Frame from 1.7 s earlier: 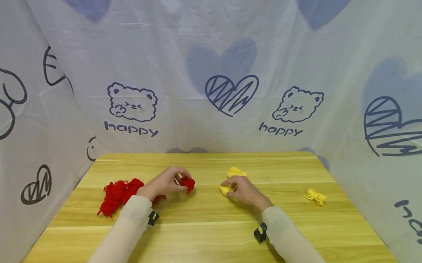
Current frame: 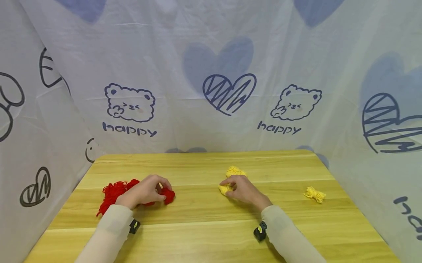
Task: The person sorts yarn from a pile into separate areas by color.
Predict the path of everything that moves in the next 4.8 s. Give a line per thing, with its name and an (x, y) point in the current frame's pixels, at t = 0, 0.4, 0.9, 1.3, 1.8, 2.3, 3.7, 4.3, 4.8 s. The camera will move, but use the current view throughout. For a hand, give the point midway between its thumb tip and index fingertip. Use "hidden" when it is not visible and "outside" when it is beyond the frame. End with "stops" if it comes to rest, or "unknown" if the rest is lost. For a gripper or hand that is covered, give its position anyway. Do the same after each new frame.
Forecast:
small yellow yarn bundle: (224, 189) (224, 189) (224, 189) (224, 189) (225, 189) (234, 184) (269, 184) (281, 188) (290, 192)
right hand: (221, 187) (221, 187) (221, 186) (221, 186) (221, 186) (230, 182) (262, 181) (273, 185) (282, 189)

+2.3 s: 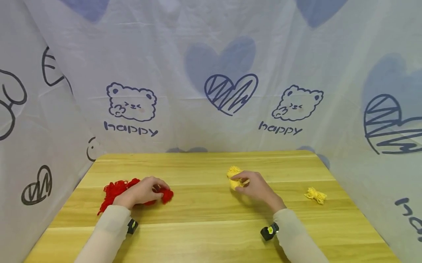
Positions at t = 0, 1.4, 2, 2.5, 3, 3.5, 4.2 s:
small yellow yarn bundle: (235, 184) (270, 184) (282, 189) (291, 192) (298, 196) (299, 196) (302, 197)
right hand: (231, 182) (263, 181) (274, 185) (282, 189) (289, 193) (291, 193) (293, 195)

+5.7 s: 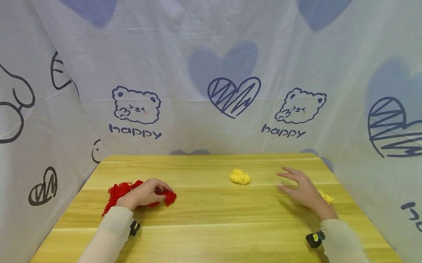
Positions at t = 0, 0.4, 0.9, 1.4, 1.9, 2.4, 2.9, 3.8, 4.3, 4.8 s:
thick yellow yarn bundle: (240, 177) (240, 177) (239, 177) (239, 178) (240, 178) (246, 176) (253, 179) (271, 185) (281, 193) (284, 194)
right hand: (272, 177) (251, 174) (239, 174) (236, 179) (237, 178) (243, 177) (250, 180) (268, 186) (277, 193) (279, 195)

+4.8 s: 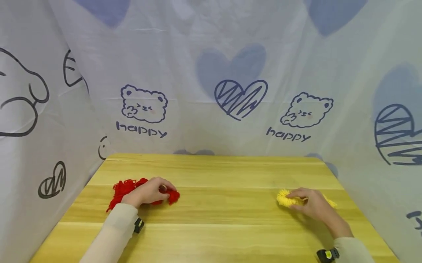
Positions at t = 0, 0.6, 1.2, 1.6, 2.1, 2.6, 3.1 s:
thick yellow yarn bundle: (287, 198) (290, 201) (291, 203) (292, 204) (292, 204) (295, 202) (296, 203)

